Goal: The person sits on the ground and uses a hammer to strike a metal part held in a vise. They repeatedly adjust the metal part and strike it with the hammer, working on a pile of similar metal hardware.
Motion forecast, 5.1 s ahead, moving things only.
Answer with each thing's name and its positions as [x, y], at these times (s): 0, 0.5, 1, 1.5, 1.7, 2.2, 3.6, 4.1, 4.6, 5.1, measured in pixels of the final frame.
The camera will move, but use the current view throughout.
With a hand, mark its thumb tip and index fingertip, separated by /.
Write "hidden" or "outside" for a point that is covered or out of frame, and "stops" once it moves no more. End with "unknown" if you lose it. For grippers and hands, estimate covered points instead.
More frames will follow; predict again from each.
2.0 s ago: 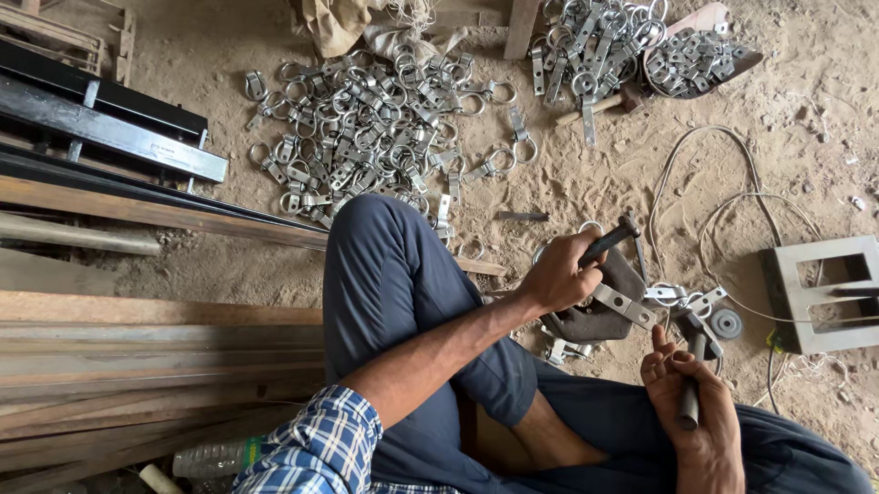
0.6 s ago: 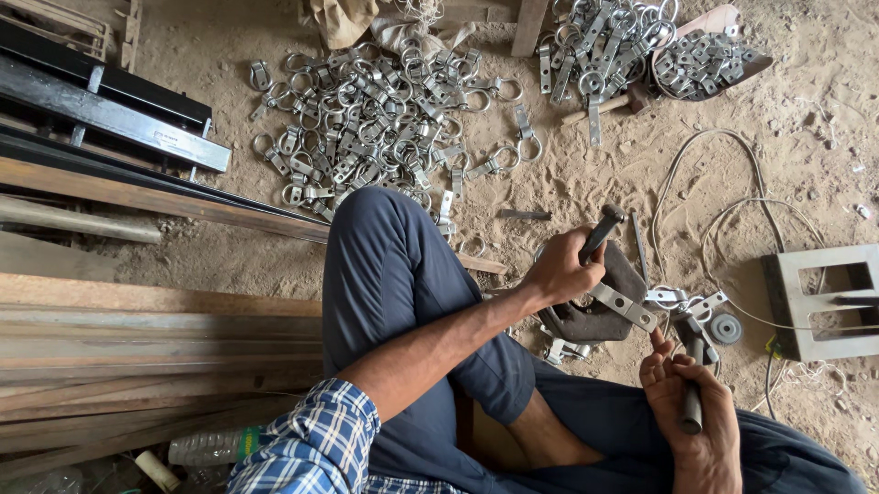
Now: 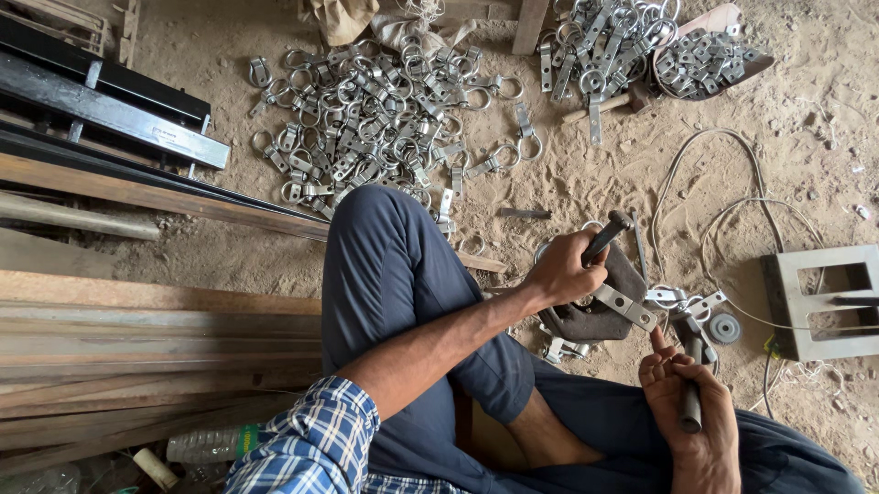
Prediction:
steel hammer: [694, 361] [693, 361] [690, 360] [676, 366] [690, 359] [692, 356] [782, 346] [808, 354] [753, 420] [737, 406]
dark bolt-shaped punch: [606, 237] [606, 239] [587, 217] [565, 217] [584, 200] [605, 244] [640, 296] [661, 281] [627, 258] [637, 275]
metal strap with ring: [617, 302] [617, 302] [604, 294] [604, 294] [604, 294] [604, 294] [579, 272] [592, 254] [566, 255] [562, 254]
left hand: [596, 272]/[589, 268] [594, 272]/[591, 268] [576, 238]/[569, 247] [570, 231]/[558, 242] [578, 213]/[575, 227] [617, 260]/[617, 247] [658, 309]/[650, 294] [653, 300]/[647, 283] [639, 280]/[641, 272] [651, 295]/[650, 275]
right hand: [679, 364]/[681, 354] [677, 364]/[676, 351] [675, 363]/[680, 357] [663, 370]/[666, 363] [666, 358]/[664, 344] [665, 359]/[674, 354] [743, 437]/[709, 445] [722, 444]/[704, 440] [731, 472]/[682, 463] [728, 469]/[673, 463]

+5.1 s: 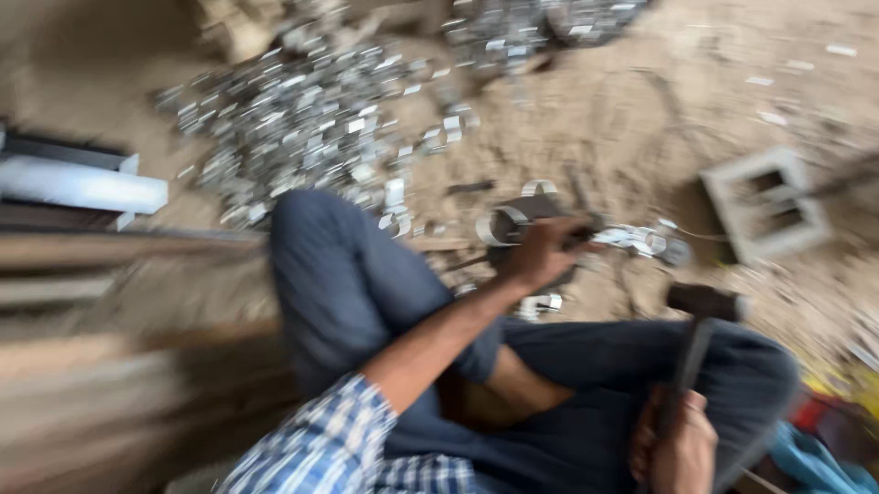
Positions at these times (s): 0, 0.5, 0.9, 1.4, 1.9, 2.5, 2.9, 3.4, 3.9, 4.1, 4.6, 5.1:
steel hammer: [696, 333] [717, 335] outside [732, 356] [676, 357] [569, 305] stops
dark bolt-shaped punch: [582, 232] [604, 241] [600, 241] [602, 240] [573, 219] [519, 179] stops
metal strap with ring: [511, 226] [529, 232] [529, 231] [537, 242] [555, 246] stops
left hand: [599, 248]/[595, 228] [608, 255]/[612, 228] [612, 256]/[608, 228] [617, 254]/[605, 242] [571, 239]/[564, 214] [532, 201]/[522, 202] [532, 201]/[522, 198] [532, 200]/[521, 198] [532, 202]/[518, 198] [532, 203]/[516, 195] [531, 205]/[512, 194] [533, 204]/[507, 188]
right hand: [699, 395]/[651, 401] [694, 393]/[667, 371] [736, 371]/[752, 371] [721, 410]/[686, 399] [661, 401]/[642, 403] [567, 343]/[583, 343] [562, 342]/[576, 348] [563, 339]/[577, 350] [560, 335]/[573, 356] [561, 336]/[574, 355] [562, 339]/[575, 351] [562, 340]/[578, 343]

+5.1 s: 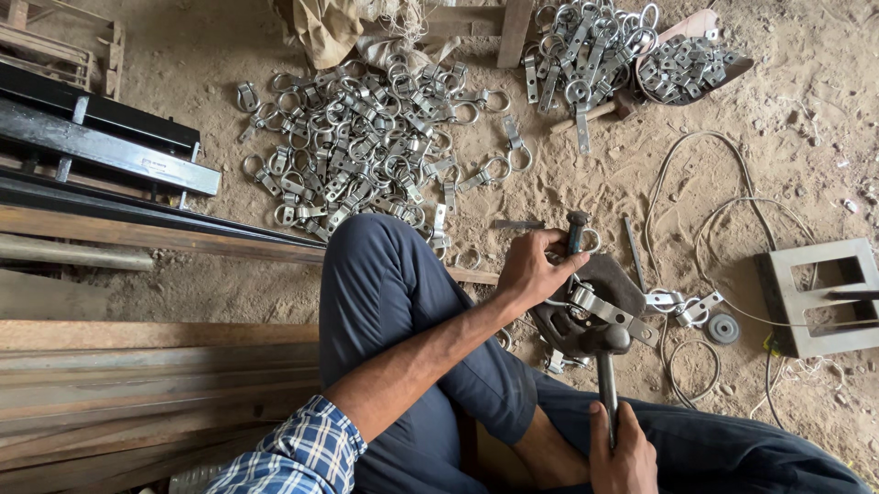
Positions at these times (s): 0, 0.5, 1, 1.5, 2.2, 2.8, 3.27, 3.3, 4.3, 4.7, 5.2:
left hand: [585, 259]/[559, 236] [584, 260]/[561, 240] [587, 259]/[567, 243] [591, 259]/[574, 251] [588, 256]/[574, 251] [585, 259]/[561, 238] [587, 259]/[562, 237] [588, 258]/[562, 237] [586, 261]/[562, 239] [586, 261]/[564, 242] [588, 262]/[568, 247]

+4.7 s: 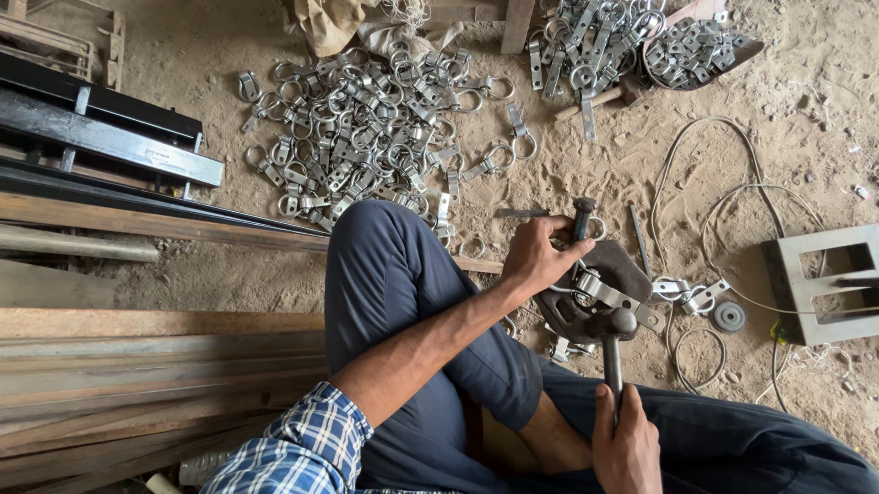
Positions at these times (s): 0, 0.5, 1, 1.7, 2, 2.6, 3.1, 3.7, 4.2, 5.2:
steel hammer: [611, 351] [612, 353] [676, 377] [805, 426] [786, 416] [779, 388] [719, 416] [715, 394] stops
dark bolt-shaped punch: [582, 220] [583, 221] [609, 221] [647, 269] [650, 274] [638, 319] [661, 288] stops
metal strap with ring: [604, 292] [604, 292] [604, 292] [577, 262] [567, 255] [565, 289] [584, 270] stops
left hand: [589, 246]/[567, 228] [591, 247]/[571, 232] [624, 248]/[625, 237] [670, 290]/[670, 275] [667, 295]/[657, 281] [646, 329]/[645, 306] [660, 305]/[663, 281] stops
right hand: [601, 390]/[620, 392] [601, 391]/[617, 397] [668, 422]/[640, 433] [794, 464]/[745, 460] [774, 458]/[730, 458] [718, 443]/[705, 445] [720, 454]/[684, 451] [694, 433]/[673, 427] [677, 425]/[670, 429] [682, 428]/[673, 428]

